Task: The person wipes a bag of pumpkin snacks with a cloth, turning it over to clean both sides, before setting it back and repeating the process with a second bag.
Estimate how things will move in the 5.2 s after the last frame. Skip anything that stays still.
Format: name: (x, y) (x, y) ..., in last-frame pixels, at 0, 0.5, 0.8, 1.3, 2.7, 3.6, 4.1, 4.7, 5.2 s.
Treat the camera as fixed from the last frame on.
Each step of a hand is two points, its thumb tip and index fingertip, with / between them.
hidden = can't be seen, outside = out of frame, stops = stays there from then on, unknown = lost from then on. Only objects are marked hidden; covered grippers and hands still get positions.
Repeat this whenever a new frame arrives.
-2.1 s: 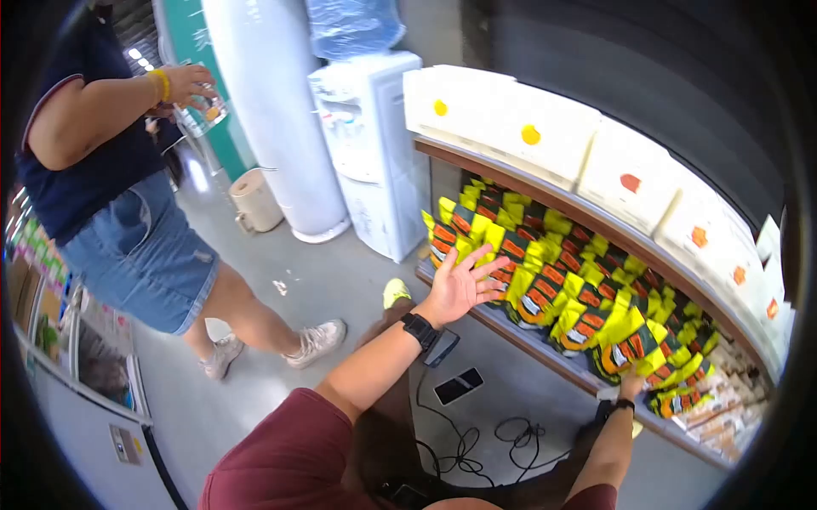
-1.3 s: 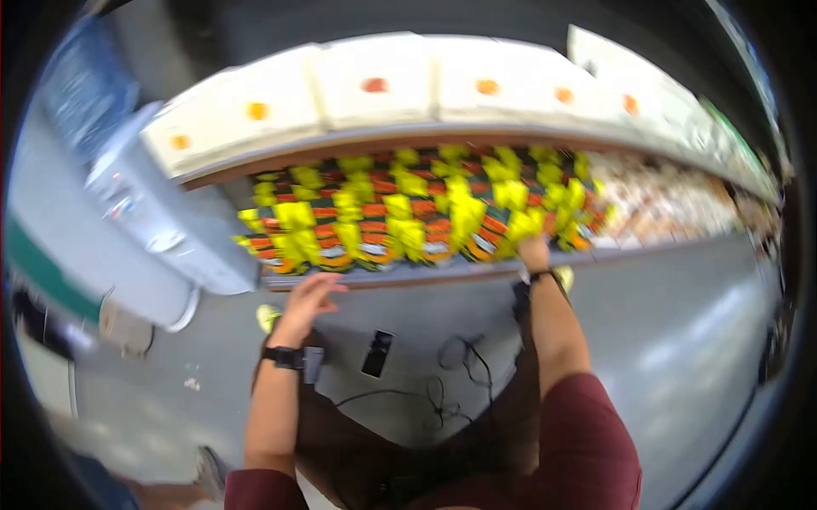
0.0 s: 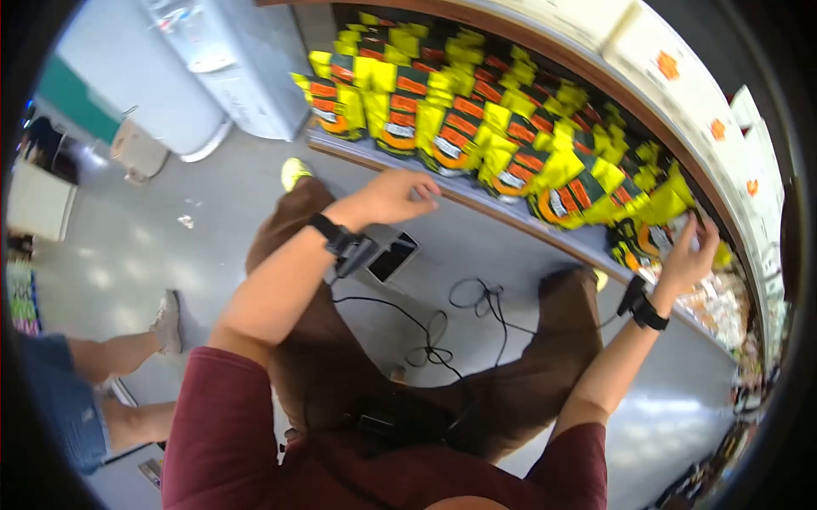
yellow and green pumpkin snack bag: (659, 214) (480, 171) (470, 133) (463, 138) (445, 142) (441, 170) (440, 174) (444, 170) (418, 148)
white cloth: hidden (546, 203) (539, 194) (542, 179) (498, 157) (459, 154) (461, 158) (481, 174) (473, 177)
left hand: (432, 208)/(436, 191) (479, 218)/(478, 181) (460, 181)/(459, 148) (436, 169)/(455, 135) (393, 139)/(458, 149) (421, 212)/(453, 179) (415, 216)/(452, 184) (411, 213)/(448, 178) (400, 182)/(435, 161)
right hand: (693, 218)/(702, 219) (548, 178)/(563, 165) (569, 166)/(566, 145) (541, 169)/(529, 148) (475, 196)/(505, 131) (443, 219)/(451, 151) (443, 219)/(457, 150) (469, 217)/(482, 163) (518, 176)/(506, 150)

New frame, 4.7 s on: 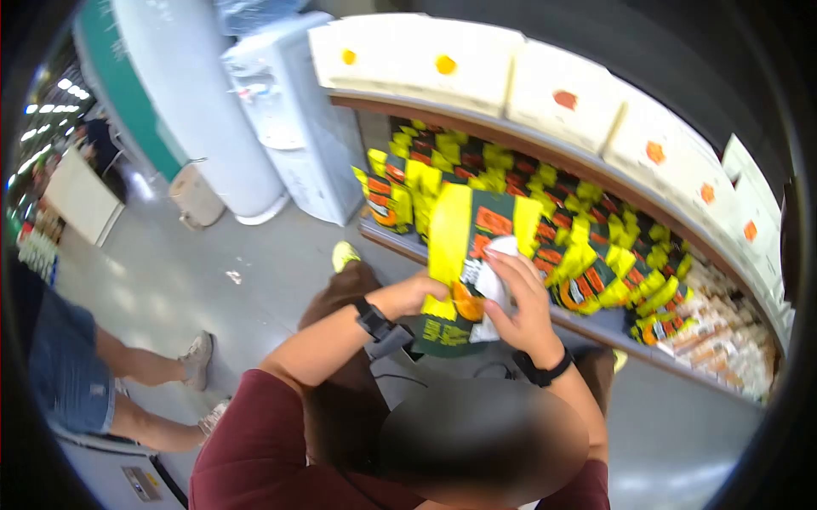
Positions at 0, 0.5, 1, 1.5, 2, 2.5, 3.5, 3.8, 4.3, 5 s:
yellow and green pumpkin snack bag: (472, 268) (451, 250) (451, 246) (450, 252) (446, 259) (454, 247) (448, 254) (453, 251) (452, 258) (445, 251)
white cloth: (495, 270) (491, 273) (473, 267) (488, 272) (487, 278) (511, 279) (502, 285) (510, 280) (515, 280) (518, 284)
left hand: (443, 299)/(474, 273) (436, 274)/(465, 260) (446, 278)/(466, 264) (447, 281)/(460, 250) (446, 279)/(453, 247) (443, 272)/(442, 240) (445, 278)/(449, 246) (445, 277)/(444, 239) (445, 279)/(448, 243) (448, 279)/(462, 268)
right hand: (485, 302)/(496, 262) (524, 271)/(517, 252) (489, 234)/(470, 233) (514, 232)/(495, 233) (511, 238)/(494, 240) (523, 250)/(516, 249) (513, 257)/(509, 251) (527, 253)/(520, 248) stops

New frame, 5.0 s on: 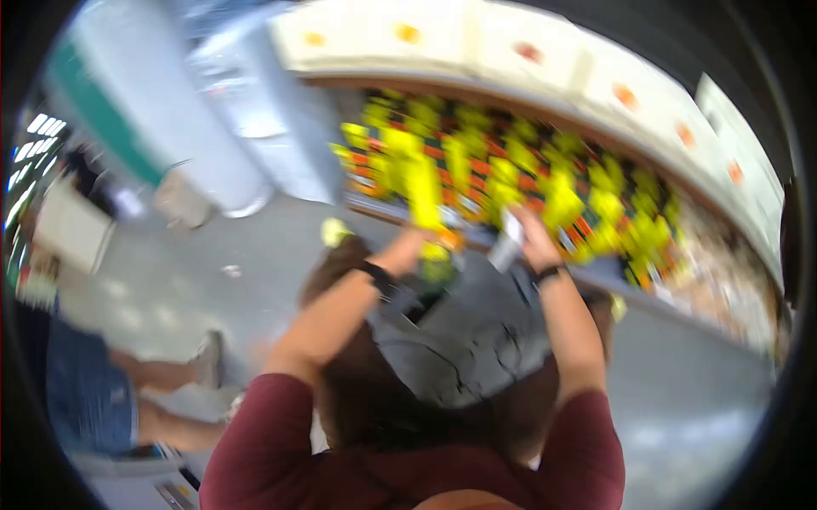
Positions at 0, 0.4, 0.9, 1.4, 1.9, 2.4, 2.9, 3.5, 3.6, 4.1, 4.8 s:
yellow and green pumpkin snack bag: (431, 214) (433, 220) (433, 227) (430, 235) (445, 258) (449, 270) (459, 278) (450, 239) (449, 246) (463, 215) (446, 210)
white cloth: (508, 240) (481, 233) (477, 238) (473, 233) (453, 235) (445, 228) (431, 236) (461, 216) (434, 223) (439, 206) (442, 197)
left hand: (438, 241)/(450, 229) (434, 242)/(434, 209) (436, 247)/(440, 208) (436, 253)/(442, 215) (447, 263)/(461, 239) (458, 256)/(468, 240) (458, 253)/(467, 244) (465, 252)/(462, 217) (459, 253)/(468, 230) (450, 243)/(458, 226) (445, 236)/(451, 217)
right hand: (514, 208)/(509, 207) (487, 201)/(483, 196) (485, 210)/(484, 203) (488, 206)/(482, 199) (464, 231)/(458, 213) (450, 249)/(446, 211) (434, 266)/(432, 226) (456, 246)/(465, 217) (436, 255)/(438, 219) (446, 239)/(441, 206) (447, 232)/(441, 200)

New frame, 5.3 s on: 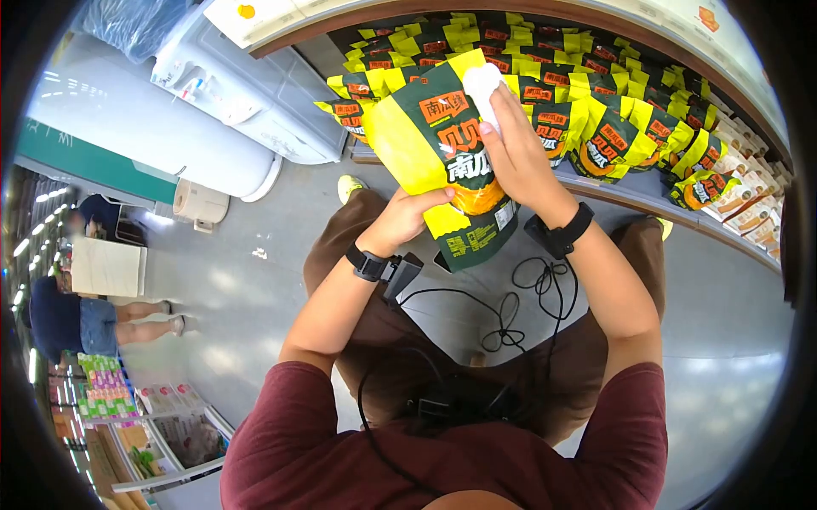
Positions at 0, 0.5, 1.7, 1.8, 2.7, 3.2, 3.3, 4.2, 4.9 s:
yellow and green pumpkin snack bag: (447, 159) (447, 147) (407, 144) (403, 142) (403, 133) (388, 132) (385, 129) (394, 118) (425, 131)
white cloth: (483, 92) (398, 149) (496, 164) (496, 165) (500, 168) (440, 152) (415, 172) (468, 144) (482, 77)
left hand: (453, 191)/(461, 166) (449, 194)/(459, 165) (412, 166)/(418, 137) (407, 166)/(412, 136) (425, 164)/(418, 135) (411, 154)/(408, 133) (403, 153)/(407, 134) (413, 155)/(409, 134) (449, 181)/(445, 154)
right hand: (487, 126)/(492, 93) (436, 188)/(401, 161) (489, 149)/(491, 134) (489, 147)/(491, 133) (499, 132)/(500, 120) (441, 190)/(435, 138) (424, 229)/(407, 178) (459, 177)/(481, 113) (436, 162)/(473, 66)

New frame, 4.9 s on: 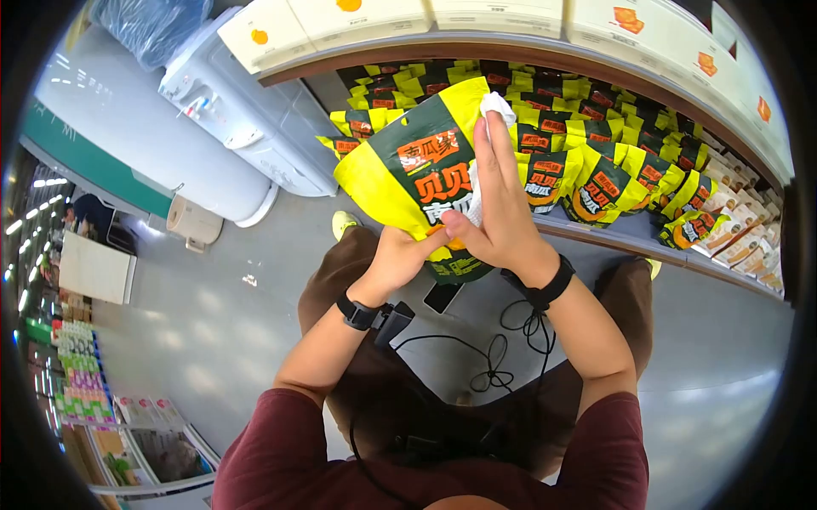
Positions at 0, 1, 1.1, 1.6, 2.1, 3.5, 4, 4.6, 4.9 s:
yellow and green pumpkin snack bag: (428, 178) (442, 188) (443, 179) (432, 171) (406, 170) (396, 185) (418, 187) (413, 190) (447, 195)
white cloth: (490, 134) (468, 160) (435, 165) (428, 180) (496, 202) (438, 244) (439, 206) (482, 193) (423, 211)
left hand: (449, 229)/(446, 202) (451, 240)/(452, 207) (450, 240)/(442, 195) (440, 234)/(439, 199) (425, 225)/(419, 190) (434, 234)/(433, 200) (415, 212)/(434, 189) (381, 203)/(408, 175) (415, 214)/(442, 193)
right hand: (441, 214)/(482, 122) (435, 214)/(467, 133) (414, 253)/(428, 172) (416, 258)/(415, 190) (484, 187)/(490, 164) (447, 264)/(440, 238) (449, 247)/(444, 202) (483, 214)/(485, 171) (438, 262)/(428, 210)

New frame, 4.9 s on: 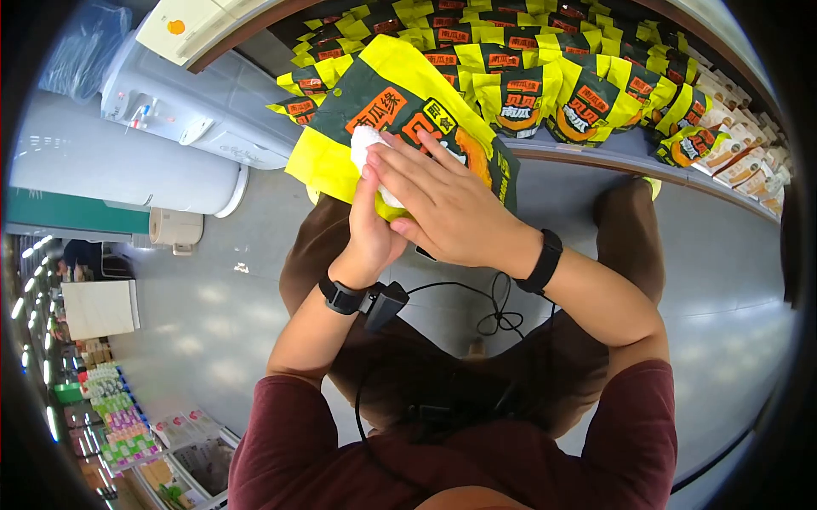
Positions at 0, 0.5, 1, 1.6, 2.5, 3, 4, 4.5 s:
yellow and green pumpkin snack bag: (402, 134) (422, 142) (416, 153) (409, 156) (334, 134) (514, 193) (644, 118) (676, 116)
white cloth: (373, 159) (371, 167) (433, 152) (441, 128) (510, 154) (651, 225) (682, 150) (693, 151)
black smartphone: (429, 243) (429, 243) (429, 243) (429, 243) (429, 243) (429, 243) (444, 233) (454, 234)
left hand: (365, 165)/(398, 133) (352, 165)/(403, 137) (348, 157)/(403, 126) (381, 160)/(403, 136) (276, 159)/(295, 122) (440, 126)/(498, 110) (458, 219)/(442, 218) (493, 169)/(487, 165)
right hand: (404, 216)/(377, 157) (400, 215)/(374, 174) (439, 151)/(417, 107) (445, 143)/(436, 99) (502, 136)/(502, 134) (595, 197)/(577, 161) (666, 125)/(669, 131) (696, 123)/(690, 124)

